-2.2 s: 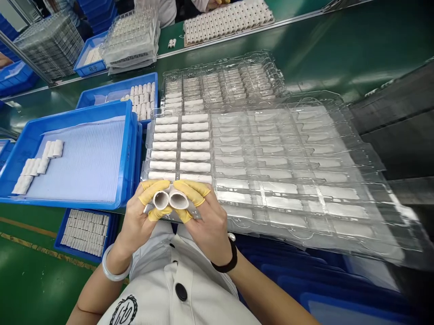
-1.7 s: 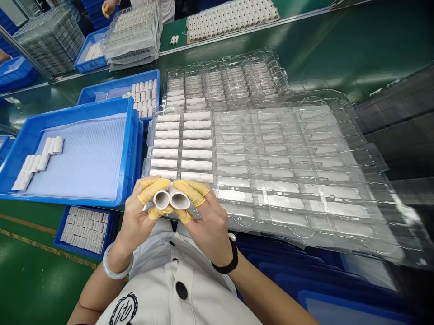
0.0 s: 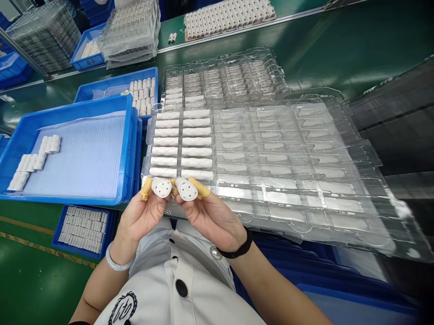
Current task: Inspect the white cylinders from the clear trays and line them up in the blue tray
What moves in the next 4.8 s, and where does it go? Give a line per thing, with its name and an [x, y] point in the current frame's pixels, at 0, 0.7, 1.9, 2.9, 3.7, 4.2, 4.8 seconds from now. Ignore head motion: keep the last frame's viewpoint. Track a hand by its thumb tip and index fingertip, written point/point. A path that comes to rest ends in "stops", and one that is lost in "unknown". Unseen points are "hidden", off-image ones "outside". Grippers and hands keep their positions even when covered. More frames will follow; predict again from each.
white cylinder: [186, 189] [183, 192] [184, 194] [186, 196] [191, 197] [185, 194] [192, 198]
left hand: [153, 179]/[164, 178] [150, 175]/[165, 178] [150, 171]/[170, 185] [151, 172]/[171, 184] [154, 173]/[170, 184] [149, 175]/[170, 177] [153, 170]/[168, 183]
right hand: [184, 178]/[177, 181] [184, 178]/[176, 180] [193, 174]/[170, 180] [198, 169]/[176, 169] [190, 182]/[181, 186] [197, 172]/[177, 172] [187, 184]/[183, 185]

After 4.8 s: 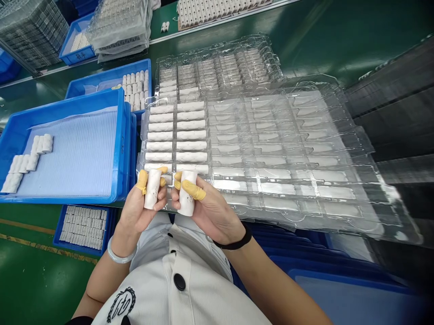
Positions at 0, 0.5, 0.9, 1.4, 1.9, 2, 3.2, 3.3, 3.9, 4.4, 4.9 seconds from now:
white cylinder: [152, 189] [152, 189] [151, 187] [145, 180] [193, 193] [195, 193] [184, 192] [184, 192] [184, 192] hidden hidden
white cylinder: [187, 192] [179, 191] [180, 190] [190, 171] [197, 179] stops
white cylinder: [7, 182] [7, 182] [7, 182] [7, 182] [7, 182] [7, 182] [9, 187] [9, 188] [6, 185] [56, 182] [145, 188]
white cylinder: [15, 182] [15, 182] [15, 182] [15, 182] [15, 182] [15, 182] [17, 186] [17, 186] [14, 182] [78, 179] [166, 188]
left hand: [147, 166]/[163, 178] [144, 171]/[165, 170] [144, 172]/[164, 172] [149, 171]/[153, 173] [193, 200]/[201, 184] [195, 200]/[207, 188] unknown
right hand: [180, 178]/[177, 179] [187, 168]/[168, 171] [187, 171]/[169, 169] [190, 178]/[181, 163] [213, 170]/[207, 156] [214, 169]/[207, 157] [187, 179]/[177, 159] [186, 178]/[177, 158] [186, 181]/[182, 162] [156, 189]/[148, 179] [166, 193]/[160, 177]

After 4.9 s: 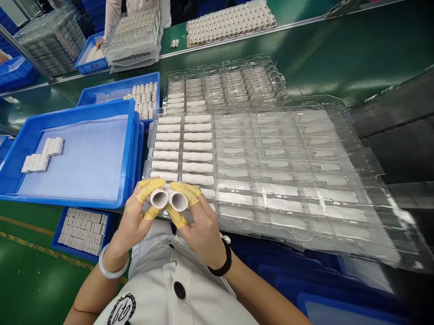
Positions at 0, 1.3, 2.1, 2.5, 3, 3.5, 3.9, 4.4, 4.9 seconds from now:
white cylinder: [159, 199] [168, 200] [169, 190] [170, 195] [159, 203] [158, 199] [167, 198] [167, 194] [169, 194]
white cylinder: [178, 200] [193, 199] [193, 193] [192, 196] [191, 205] [189, 203] [201, 207] [195, 205] [196, 205]
left hand: [162, 204]/[165, 185] [155, 182]/[164, 182] [156, 185]/[165, 178] [155, 180]/[167, 181] [148, 174]/[169, 189] [147, 177]/[168, 185] [159, 177]/[168, 201] [156, 177]/[173, 190] [152, 175]/[175, 187]
right hand: [172, 203]/[168, 186] [186, 185]/[179, 189] [184, 184]/[183, 188] [184, 182]/[179, 188] [189, 181]/[174, 187] [193, 181]/[172, 181] [193, 184]/[181, 192] [199, 178]/[181, 179] [197, 181]/[181, 172]

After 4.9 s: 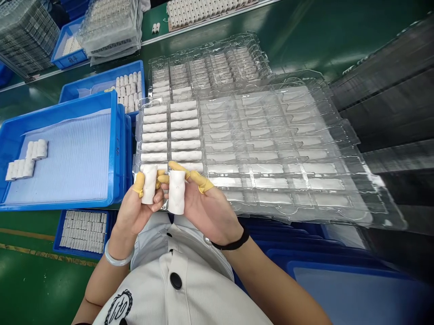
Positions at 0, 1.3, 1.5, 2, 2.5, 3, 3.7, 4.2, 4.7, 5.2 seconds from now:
white cylinder: [149, 184] [152, 186] [151, 186] [153, 185] [153, 185] [152, 186] [152, 187] [159, 185] [225, 121] [212, 104]
white cylinder: [176, 191] [179, 189] [178, 188] [179, 187] [180, 190] [181, 192] [180, 189] [186, 193] [232, 114] [214, 99]
left hand: [141, 168]/[164, 177] [150, 172]/[163, 182] [146, 170]/[161, 180] [160, 182]/[161, 179] [147, 173]/[163, 179] [148, 170]/[164, 177] [152, 179]/[162, 178] [155, 174]/[166, 176] [158, 184]/[163, 173] [116, 198]/[122, 187]
right hand: [185, 169]/[169, 162] [187, 162]/[171, 167] [187, 164]/[173, 167] [184, 172]/[174, 167] [188, 164]/[170, 165] [182, 172]/[173, 175] [188, 169]/[171, 161] [181, 172]/[177, 177] [209, 125]/[213, 114] [217, 101]/[208, 96]

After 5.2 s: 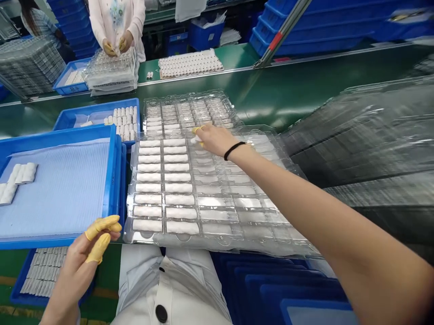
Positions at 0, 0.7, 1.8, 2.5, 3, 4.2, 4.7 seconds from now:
white cylinder: [22, 173] [22, 173] hidden [151, 224] [149, 229] [148, 217] [147, 216]
white cylinder: [30, 172] [30, 172] hidden [167, 218] [167, 225] [170, 216] [170, 216]
left hand: [108, 233]/[116, 219] [42, 213]/[49, 201] unknown
right hand: [201, 140]/[194, 134] [197, 150]/[192, 139] [198, 153]/[195, 146] [158, 224]/[155, 213] [161, 229]/[154, 211] [167, 204]/[163, 211] [168, 203]/[163, 210]

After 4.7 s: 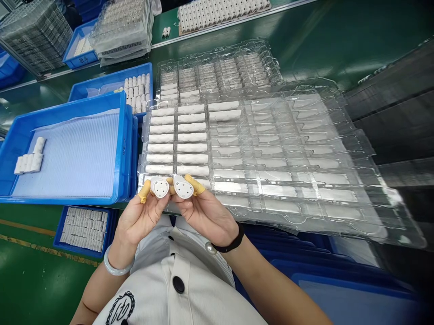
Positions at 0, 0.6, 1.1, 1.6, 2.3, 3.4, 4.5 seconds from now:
white cylinder: [182, 187] [190, 194] [188, 193] [190, 195] [184, 192] [184, 194] [182, 197]
left hand: [147, 184]/[161, 175] [152, 176]/[168, 179] [151, 177]/[164, 189] [158, 176]/[168, 183] [148, 174]/[169, 180] [150, 174]/[168, 181] [150, 176]/[165, 179]
right hand: [181, 173]/[174, 179] [183, 177]/[178, 185] [195, 164]/[170, 170] [190, 172]/[179, 189] [196, 165]/[177, 170] [192, 168]/[173, 172] [188, 173]/[179, 170]

